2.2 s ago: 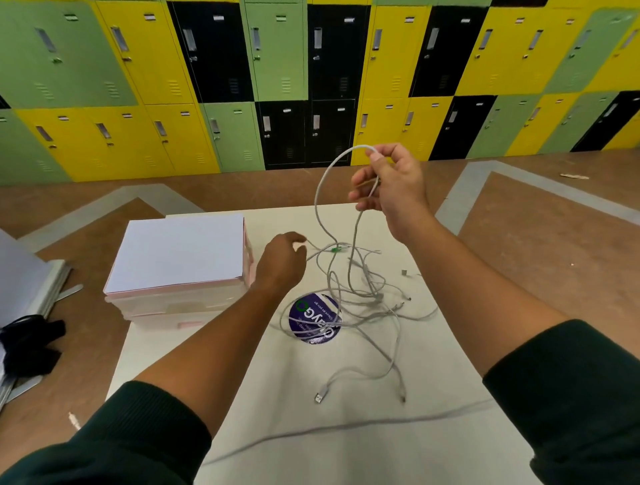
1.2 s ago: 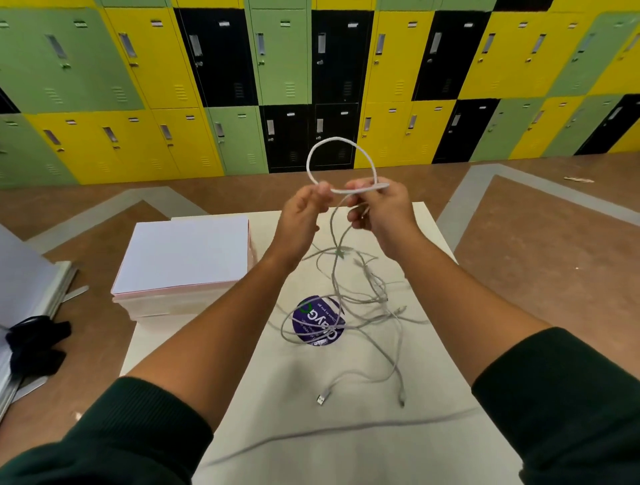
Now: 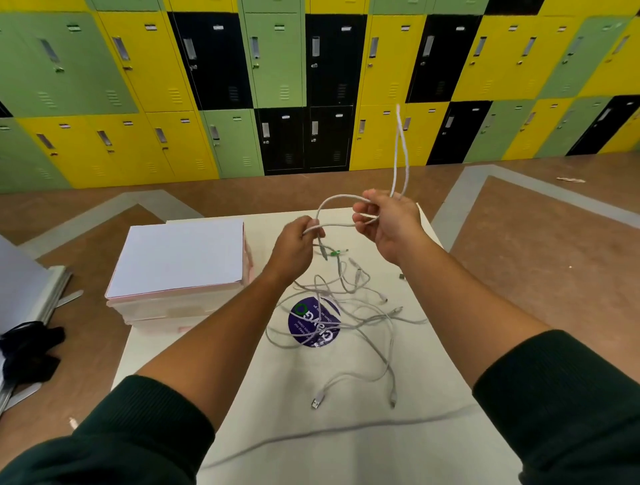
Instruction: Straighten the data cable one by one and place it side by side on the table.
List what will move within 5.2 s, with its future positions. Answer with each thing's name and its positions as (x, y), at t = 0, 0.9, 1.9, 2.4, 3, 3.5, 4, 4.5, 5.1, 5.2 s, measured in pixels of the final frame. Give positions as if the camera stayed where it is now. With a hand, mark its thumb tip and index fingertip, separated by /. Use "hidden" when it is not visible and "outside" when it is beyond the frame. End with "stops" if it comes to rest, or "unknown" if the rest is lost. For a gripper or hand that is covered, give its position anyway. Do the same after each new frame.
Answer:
light grey data cable: (370, 205) (323, 199) (353, 217) (334, 317) (304, 360) (257, 368) (275, 378) (319, 376) stops
left hand: (313, 221)/(324, 235) (317, 198)/(316, 196) (327, 246)/(340, 255) (307, 315)/(305, 334) (277, 383)/(277, 384) (246, 371)/(242, 379) (197, 389)/(208, 403) (207, 385)/(209, 402) (218, 392)/(216, 407) (208, 395)/(202, 412)
right hand: (368, 195)/(363, 198) (319, 227)/(305, 260) (368, 201)/(354, 216) (347, 306)/(354, 323) (304, 328)/(305, 328) (253, 360)/(259, 368) (296, 351)/(290, 353) (217, 386)/(214, 394) (228, 390)/(225, 405) (229, 397)/(229, 411)

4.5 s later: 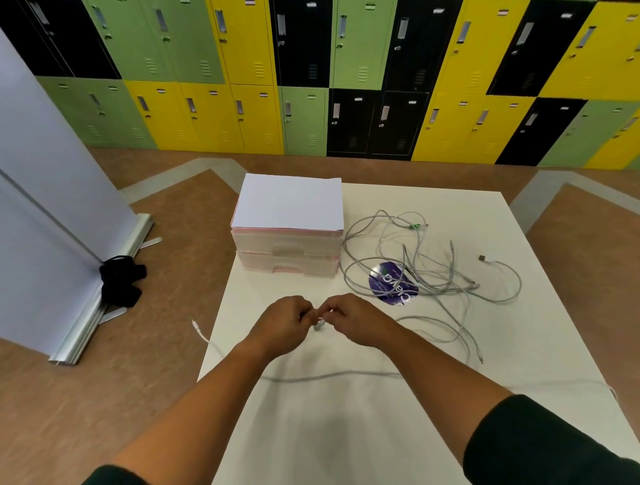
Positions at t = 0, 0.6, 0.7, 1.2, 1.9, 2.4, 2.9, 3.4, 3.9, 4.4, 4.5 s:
light grey data cable: (415, 319) (412, 318) (411, 318) (403, 317) (398, 326) (361, 313) (366, 332) (371, 354) (379, 348) (389, 350) (388, 350)
left hand: (313, 310)/(312, 325) (323, 317)/(318, 331) (313, 319)/(306, 332) (297, 322)/(295, 329) (291, 321)/(293, 323) (276, 312)/(277, 319) (248, 321)/(255, 325) (328, 334)/(337, 320) (341, 328)/(342, 334) (359, 330)/(366, 332) (362, 330)/(367, 338)
right hand: (324, 311)/(319, 318) (332, 317)/(328, 329) (332, 323)/(330, 335) (345, 330)/(347, 335) (358, 323)/(358, 329) (367, 311)/(362, 319) (354, 316)/(355, 322) (351, 326)/(354, 332) (369, 329)/(373, 335) (368, 330)/(380, 339) (371, 330)/(379, 337)

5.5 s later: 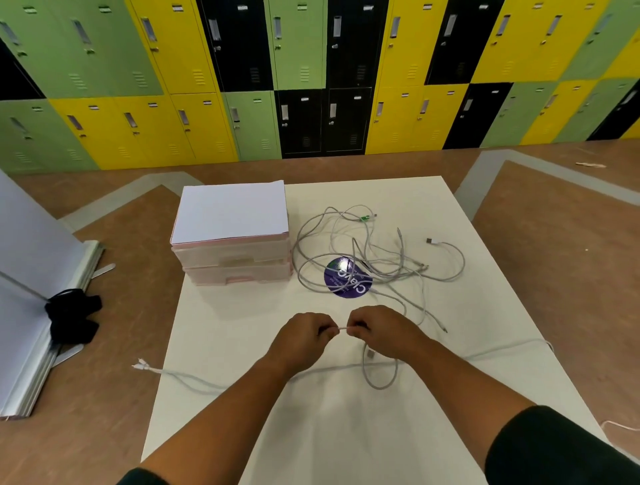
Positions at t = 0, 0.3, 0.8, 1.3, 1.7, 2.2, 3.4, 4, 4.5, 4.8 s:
light grey data cable: (345, 329) (350, 326) (362, 320) (369, 324) (353, 319) (364, 327) (385, 329) (399, 329) (409, 332) (411, 339)
left hand: (336, 325)/(338, 330) (339, 325)/(340, 331) (349, 316)/(351, 323) (351, 319)/(358, 327) (347, 319)/(350, 330) (360, 324)/(363, 329) (382, 323)/(382, 331) (392, 325)/(393, 330) (409, 328)/(407, 336) (410, 335)/(409, 342)
right hand: (348, 328)/(351, 334) (360, 322)/(367, 330) (373, 333)/(381, 325) (396, 323)/(391, 322) (366, 319)/(363, 326) (375, 325)/(375, 329) (401, 327)/(399, 331) (427, 328)/(426, 331) (437, 331)/(438, 333) (472, 334)/(501, 345)

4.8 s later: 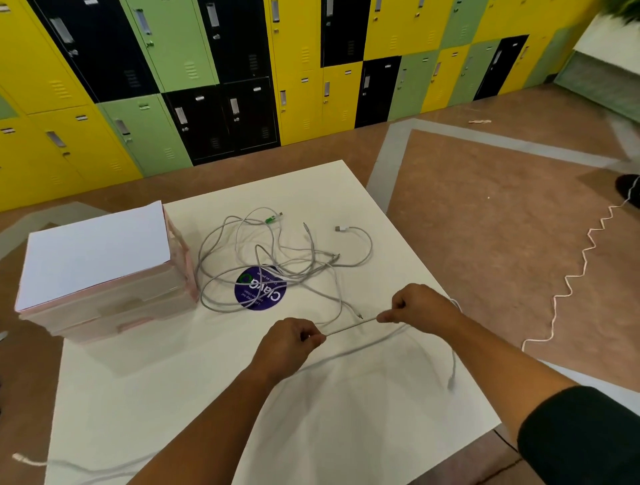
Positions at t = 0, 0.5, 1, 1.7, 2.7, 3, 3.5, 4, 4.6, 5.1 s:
grey data cable: (315, 364) (315, 364) (315, 364) (315, 364) (315, 364) (315, 364) (315, 364) (288, 388) (261, 385) (247, 393)
light grey data cable: (335, 332) (337, 336) (335, 350) (329, 359) (293, 397) (293, 397) (293, 397) (278, 394) (246, 399) (235, 402)
left hand: (322, 335)/(322, 343) (327, 340)/(328, 344) (331, 348)/(333, 351) (326, 353)/(331, 351) (309, 331)/(309, 333) (262, 313)/(263, 312) (279, 360)/(271, 359) (259, 405)/(253, 395) (187, 421)/(176, 424) (93, 466)/(85, 475)
right hand: (379, 317)/(405, 321) (417, 304)/(431, 312) (449, 289)/(453, 302) (460, 296)/(446, 295) (421, 279)/(413, 278) (344, 281)/(338, 281) (290, 325)/(287, 326) (274, 403)/(275, 385) (251, 393)/(251, 384) (252, 392)/(249, 395)

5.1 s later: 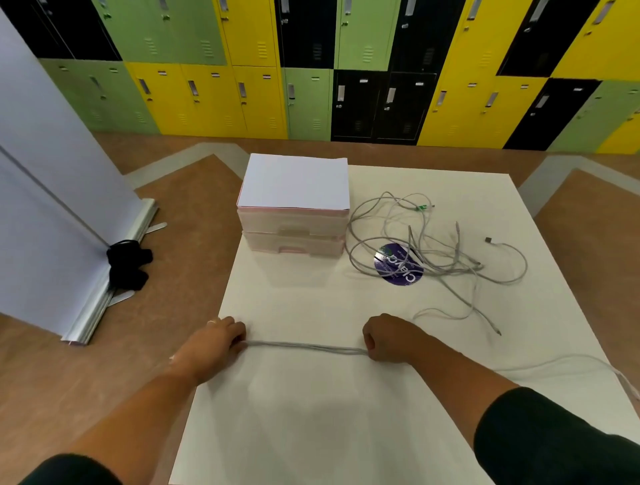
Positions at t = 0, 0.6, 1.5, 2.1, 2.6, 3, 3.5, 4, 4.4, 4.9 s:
grey data cable: (345, 350) (384, 369) stops
light grey data cable: (340, 351) (383, 375) stops
grey-white USB cable: (440, 269) (440, 269) (418, 250) (433, 172) (429, 190) (486, 143) (527, 171) (462, 246) (452, 264) (448, 268)
left hand: (246, 340)/(240, 344) (266, 340)/(244, 334) (402, 246)/(399, 248) (412, 227)/(415, 236) (443, 176)/(449, 187) (436, 213)/(437, 187) (425, 178)/(434, 191) (434, 219)/(446, 232) (445, 226)/(450, 236) (424, 220)/(428, 233)
right hand: (376, 348)/(374, 349) (370, 335)/(377, 336) (427, 258)/(423, 241) (468, 161)/(449, 175) (433, 228)/(428, 233) (500, 132)/(461, 152) (543, 158)/(516, 166) (468, 246)/(473, 257) (465, 214)/(455, 199) (434, 223)/(426, 227)

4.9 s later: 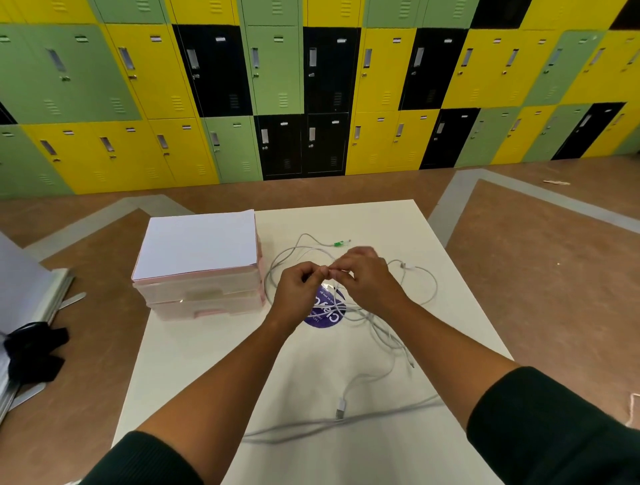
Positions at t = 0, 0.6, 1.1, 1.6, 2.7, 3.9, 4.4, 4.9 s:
grey-white USB cable: (360, 305) (364, 307) (362, 310) (365, 313) (376, 324) (388, 345) (378, 335) (353, 376)
left hand: (321, 266)/(328, 278) (322, 287)/(326, 299) (316, 290)/(317, 295) (321, 292)/(325, 298) (316, 307)/(319, 319) (328, 311)/(331, 317) (293, 324)/(295, 327) (270, 353)/(276, 360)
right hand: (332, 268)/(327, 271) (335, 286)/(334, 297) (343, 292)/(341, 303) (340, 294)/(339, 302) (361, 287)/(365, 295) (339, 310)/(349, 320) (316, 324)/(312, 333) (295, 351)/(294, 356)

